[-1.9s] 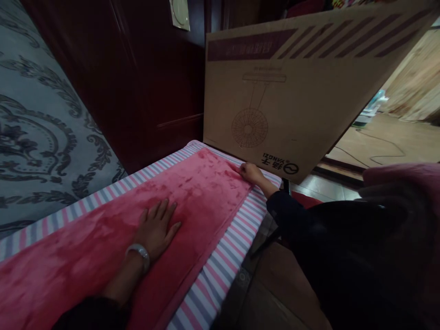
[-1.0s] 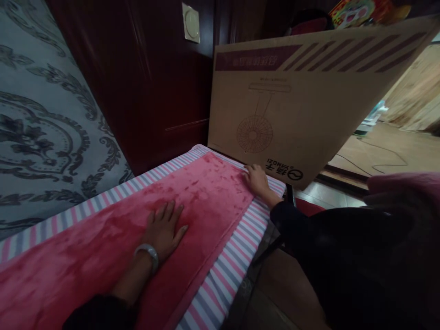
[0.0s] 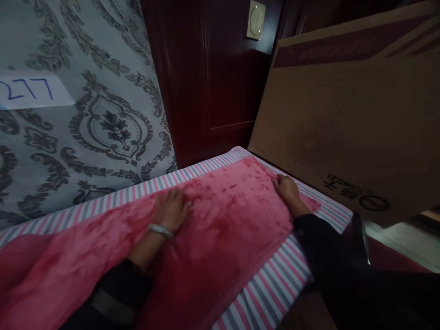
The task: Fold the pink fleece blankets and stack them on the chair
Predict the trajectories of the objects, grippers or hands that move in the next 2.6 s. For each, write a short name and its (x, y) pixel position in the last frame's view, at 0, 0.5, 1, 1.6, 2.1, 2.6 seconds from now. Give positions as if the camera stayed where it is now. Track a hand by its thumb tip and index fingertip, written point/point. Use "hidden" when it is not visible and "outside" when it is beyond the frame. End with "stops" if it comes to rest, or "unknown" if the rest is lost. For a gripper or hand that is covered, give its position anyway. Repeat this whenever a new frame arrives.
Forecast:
pink fleece blanket: (165, 252) (173, 246) (181, 241) (184, 233) (185, 234) (185, 240)
left hand: (187, 202)/(186, 189) (165, 186)/(163, 186) (181, 185)/(177, 187) (177, 181)/(176, 181) (180, 183)/(177, 182) (193, 193)/(192, 183)
right hand: (273, 180)/(276, 178) (283, 170)/(284, 168) (280, 176)/(284, 176) (274, 159)/(273, 148) (258, 164)/(258, 158) unknown

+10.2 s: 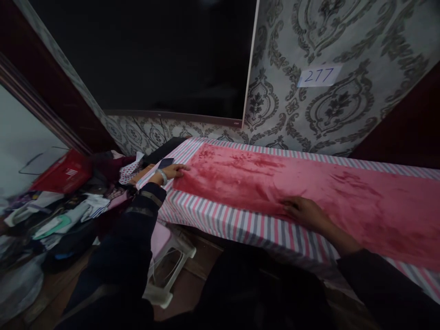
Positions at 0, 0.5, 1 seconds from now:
left hand: (185, 176)/(188, 171) (181, 180)/(185, 176) (182, 162)/(183, 162)
right hand: (284, 206)/(279, 206) (278, 209)/(276, 206) (284, 195)/(285, 199)

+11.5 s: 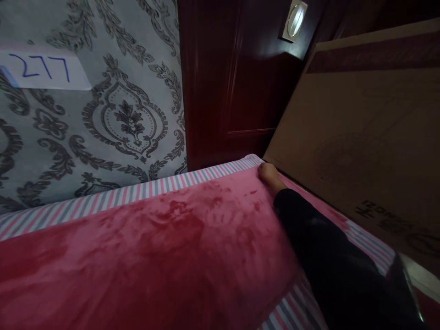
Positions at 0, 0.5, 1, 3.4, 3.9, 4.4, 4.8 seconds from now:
pink fleece blanket: (165, 257) (164, 250) (164, 250) hidden (159, 281) (151, 316) (195, 264)
right hand: (260, 167)/(259, 168) (259, 179)/(258, 173) (301, 197)/(300, 191) outside outside outside outside

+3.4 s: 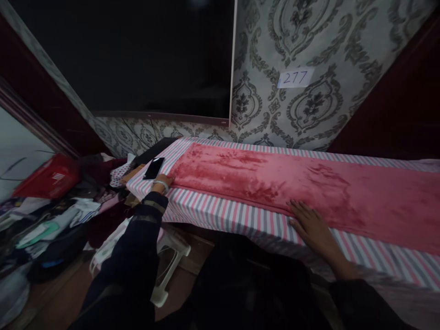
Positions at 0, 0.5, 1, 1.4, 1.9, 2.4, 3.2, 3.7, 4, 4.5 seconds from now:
pink fleece blanket: hidden (307, 186) (319, 187) (335, 190) (330, 190) (330, 192) (331, 191) (337, 190) (341, 192) (338, 188)
right hand: (291, 220)/(285, 205) (288, 218)/(283, 203) (286, 216)/(282, 202) (288, 209)/(283, 197) (255, 170)/(259, 148) (260, 153)/(266, 147) (268, 157)/(271, 161) (272, 159)/(273, 158) (275, 163)/(277, 155) (257, 170)/(264, 160)

